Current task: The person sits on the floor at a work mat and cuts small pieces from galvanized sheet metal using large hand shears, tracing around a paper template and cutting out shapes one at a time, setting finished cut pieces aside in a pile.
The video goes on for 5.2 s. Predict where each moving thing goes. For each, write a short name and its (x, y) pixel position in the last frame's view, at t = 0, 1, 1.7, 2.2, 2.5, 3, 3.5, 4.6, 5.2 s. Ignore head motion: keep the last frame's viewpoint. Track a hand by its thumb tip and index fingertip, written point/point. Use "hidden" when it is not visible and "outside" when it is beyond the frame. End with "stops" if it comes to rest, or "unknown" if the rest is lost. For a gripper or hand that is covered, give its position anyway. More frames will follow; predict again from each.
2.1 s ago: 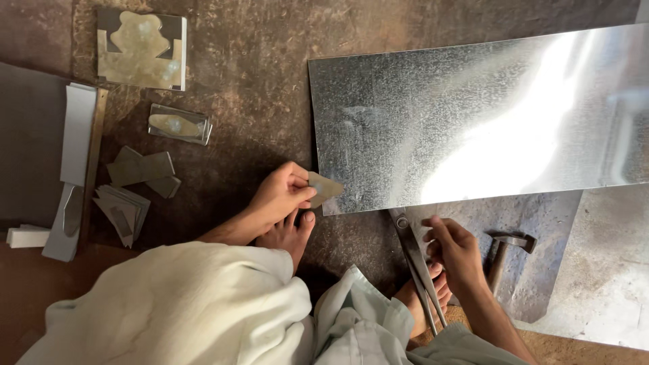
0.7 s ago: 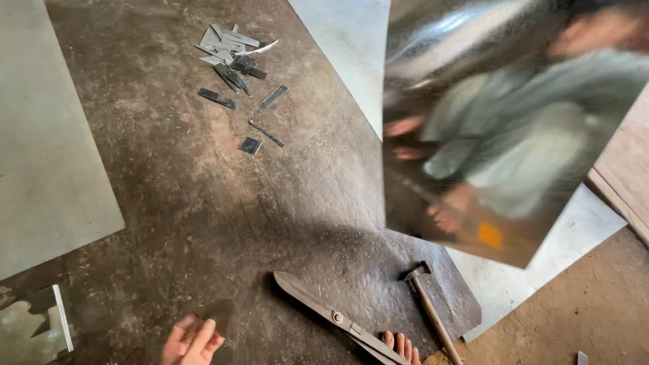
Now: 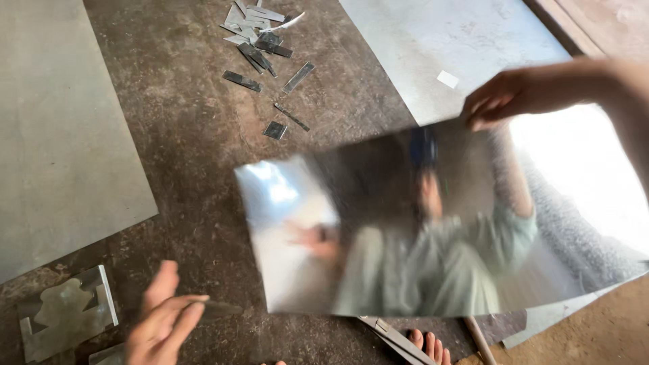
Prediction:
large galvanized metal sheet: (446, 218) (397, 249) (397, 249) (397, 249) (397, 249) (397, 249) (413, 224) (345, 205) (383, 165)
small tan triangular template: (215, 307) hidden (232, 207) (226, 200) (237, 206) (219, 219) (271, 309) (280, 317) (299, 268)
large shears with orange handles: (390, 337) (390, 337) (390, 337) (390, 337) (390, 337) (390, 337) (390, 337) (394, 336) (383, 322)
wooden-handled hammer: (480, 340) (480, 340) (480, 340) (480, 340) (480, 340) (480, 340) (482, 325) (509, 344) (509, 344)
small square metal offcut: (447, 79) (438, 86) (238, 153) (238, 153) (233, 122) hidden hidden hidden hidden
left hand: (196, 312)/(203, 303) (241, 318)/(241, 314) (228, 204)/(219, 195) (232, 206)/(222, 197) (231, 205)/(222, 198) (215, 220)/(209, 216) (264, 310)/(263, 307) (272, 326)/(271, 325) (287, 272)/(281, 269)
right hand: (410, 221)/(407, 202) (425, 87)/(449, 74) (258, 135)/(273, 94) (199, 81)/(197, 63) (250, 166)/(232, 136) (437, 268)/(444, 249) (494, 360)/(501, 349) outside (406, 357)/(419, 346)

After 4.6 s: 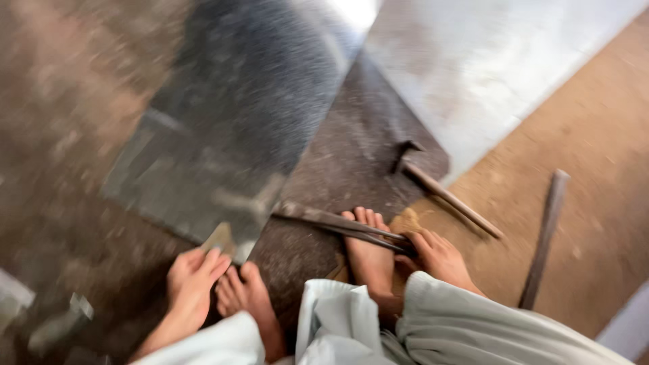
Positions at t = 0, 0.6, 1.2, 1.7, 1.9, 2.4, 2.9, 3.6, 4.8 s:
large galvanized metal sheet: (259, 101) (277, 36) (262, 38) (271, 60) (278, 62) (280, 73) (279, 74) (278, 71) (272, 69)
small tan triangular template: (220, 241) (211, 191) (214, 189) (228, 195) (232, 198) (232, 200) (231, 200) (233, 200) (202, 185)
large shears with orange handles: (330, 222) (328, 208) (352, 212) (328, 211) (328, 212) (327, 214) (326, 214) (329, 215) (312, 201)
left hand: (214, 253)/(215, 251) (199, 200)/(192, 199) (203, 197)/(193, 193) (217, 204)/(205, 201) (222, 208)/(212, 204) (221, 209)/(211, 206) (221, 209)/(211, 206) (222, 208)/(212, 205) (193, 194)/(182, 191)
right hand: (400, 263)/(407, 239) (353, 233)/(363, 218) (354, 217)/(362, 209) (354, 216)/(363, 210) (354, 218)/(362, 208) (354, 217)/(365, 209) (353, 218)/(367, 208) (353, 220)/(362, 214) (413, 272)/(415, 263)

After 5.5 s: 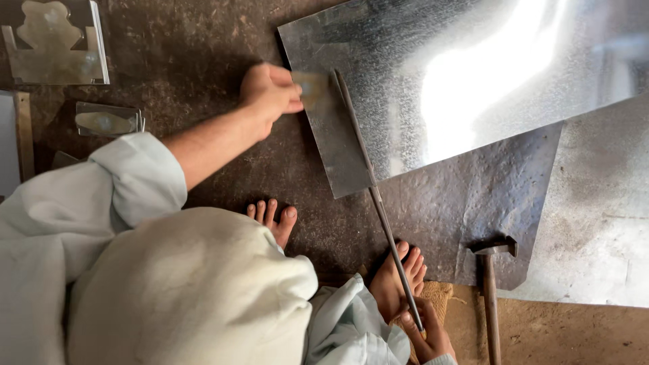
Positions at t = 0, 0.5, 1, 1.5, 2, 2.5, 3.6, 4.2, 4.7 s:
large galvanized metal sheet: (467, 76) (441, 80) (433, 71) (427, 73) (435, 78) (466, 62) (470, 57) (475, 54) (471, 66)
small tan triangular template: (309, 88) (310, 95) (308, 98) (307, 86) (306, 98) (295, 85) hidden hidden hidden
large shears with orange handles: (374, 191) (375, 206) (375, 199) (379, 208) (368, 174) (383, 260) (370, 240) (381, 254) (381, 244)
galvanized metal strip: hidden hidden hidden hidden hidden (325, 133) (304, 104) (327, 81) (327, 92)
left hand: (303, 91)/(296, 80) (295, 90)/(289, 80) (292, 89)/(284, 81) (289, 78)/(282, 69) (290, 89)/(282, 81) (279, 79)/(272, 73) (311, 127)/(278, 75) (324, 106)/(294, 46) (321, 115)/(292, 57)
right hand: (404, 313)/(406, 300) (402, 325)/(410, 327) (404, 318)/(408, 300) (407, 318)/(414, 318) (407, 294)/(409, 277) (398, 315)/(404, 305) (383, 238)/(391, 227) (398, 259)/(412, 251) (399, 260)/(412, 256)

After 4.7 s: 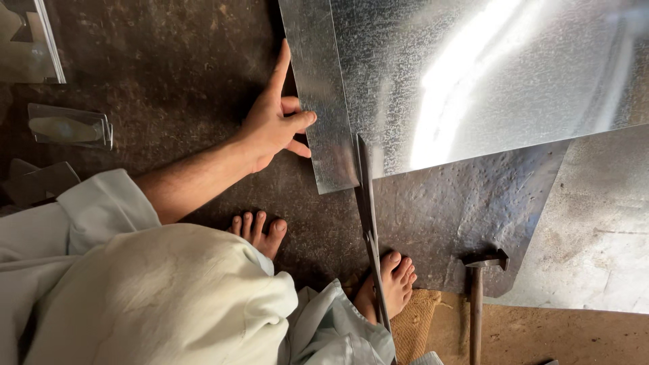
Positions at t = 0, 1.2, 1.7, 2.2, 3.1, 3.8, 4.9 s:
large galvanized metal sheet: (482, 71) (479, 79) (479, 85) (476, 80) (491, 84) (491, 84) (497, 56)
large shears with orange handles: (371, 241) (366, 211) (368, 195) (366, 196) (337, 173) (366, 236) (394, 266)
galvanized metal strip: (319, 91) (321, 100) (323, 100) (325, 108) (213, 66) (301, 100) (340, 52)
galvanized metal strip: hidden hidden hidden hidden (228, 68) (202, 41) (202, 41)
left hand: (312, 118)/(280, 49) (316, 131)/(284, 66) (319, 132)/(286, 66) (311, 104)/(278, 37) (201, 53)/(188, 32) (274, 122)/(280, 104) (327, 85)/(309, 11)
right hand: (388, 259)/(401, 254) (391, 261)/(393, 262) (385, 303)/(387, 288) (381, 300)/(387, 291) (376, 264)/(388, 255) (390, 211)/(389, 212) (397, 257)/(416, 253)

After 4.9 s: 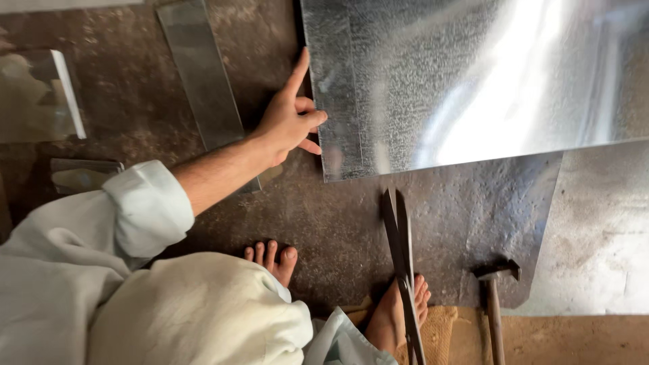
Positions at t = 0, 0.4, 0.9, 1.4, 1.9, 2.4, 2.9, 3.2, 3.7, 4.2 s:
large galvanized metal sheet: (482, 76) (487, 100) (487, 99) (481, 105) (478, 102) (457, 101) (439, 111) (464, 101) (557, 70) (507, 76)
large shears with orange handles: (406, 284) (383, 243) (386, 246) (384, 222) (383, 217) (378, 220) (373, 197) (374, 178) (354, 179) (364, 195)
galvanized metal strip: (334, 86) (340, 111) (341, 115) (340, 114) (339, 110) (338, 117) (345, 140) (350, 146) (244, 117) (198, 108)
galvanized metal strip: (206, 91) (206, 91) (206, 91) (206, 91) (206, 91) (206, 91) (206, 91) (206, 91) (206, 91) (220, 101)
galvanized metal strip: hidden hidden hidden hidden hidden hidden hidden hidden (249, 128) (210, 104)
left hand: (324, 116)/(302, 52) (329, 136)/(303, 73) (332, 140)/(307, 80) (336, 150)/(308, 93) (337, 153)/(308, 96) (328, 119)/(294, 53) (330, 133)/(294, 78) (334, 144)/(296, 86) (229, 102)/(224, 76) (169, 89)/(162, 73)
right hand: (408, 274)/(427, 268) (400, 282)/(407, 278) (403, 284)/(410, 281) (405, 339)/(405, 329) (405, 332)/(407, 317) (402, 279)/(399, 287) (401, 272)/(402, 278) (405, 282)/(401, 273) (423, 268)/(430, 258) (526, 150)/(522, 152)

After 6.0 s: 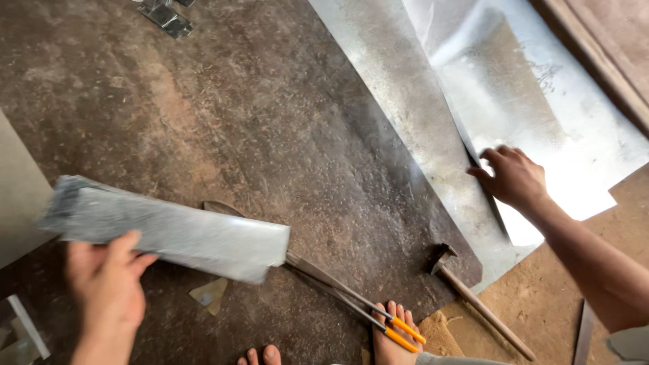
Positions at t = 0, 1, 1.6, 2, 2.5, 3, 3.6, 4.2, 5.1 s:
large galvanized metal sheet: (527, 112) (493, 241) stops
small tan triangular template: (210, 295) (204, 298) (301, 217) (304, 289) (310, 303) (312, 306) (245, 248) (227, 228) (260, 252)
large shears with orange handles: (309, 270) (309, 270) (309, 270) (309, 270) (309, 270) (309, 270) (300, 262) (336, 290) (327, 285)
galvanized metal strip: (172, 231) (372, 191) (368, 199) (369, 287) (376, 290) (376, 292) (314, 213) (278, 199) (313, 223)
left hand: (133, 236)/(110, 214) (209, 309)/(187, 294) (286, 223)/(277, 206) (299, 298)/(285, 293) (310, 314)/(295, 315) (311, 315)/(300, 319) (245, 262)/(231, 264) (226, 233)/(216, 237) (260, 260)/(250, 261)
right hand: (441, 198)/(452, 180) (396, 183)/(397, 178) (391, 192)/(388, 189) (373, 274)/(368, 263) (336, 324)/(329, 312) (337, 325)/(333, 312) (399, 340)/(411, 327) (367, 310)/(375, 311) (372, 311)/(378, 311)

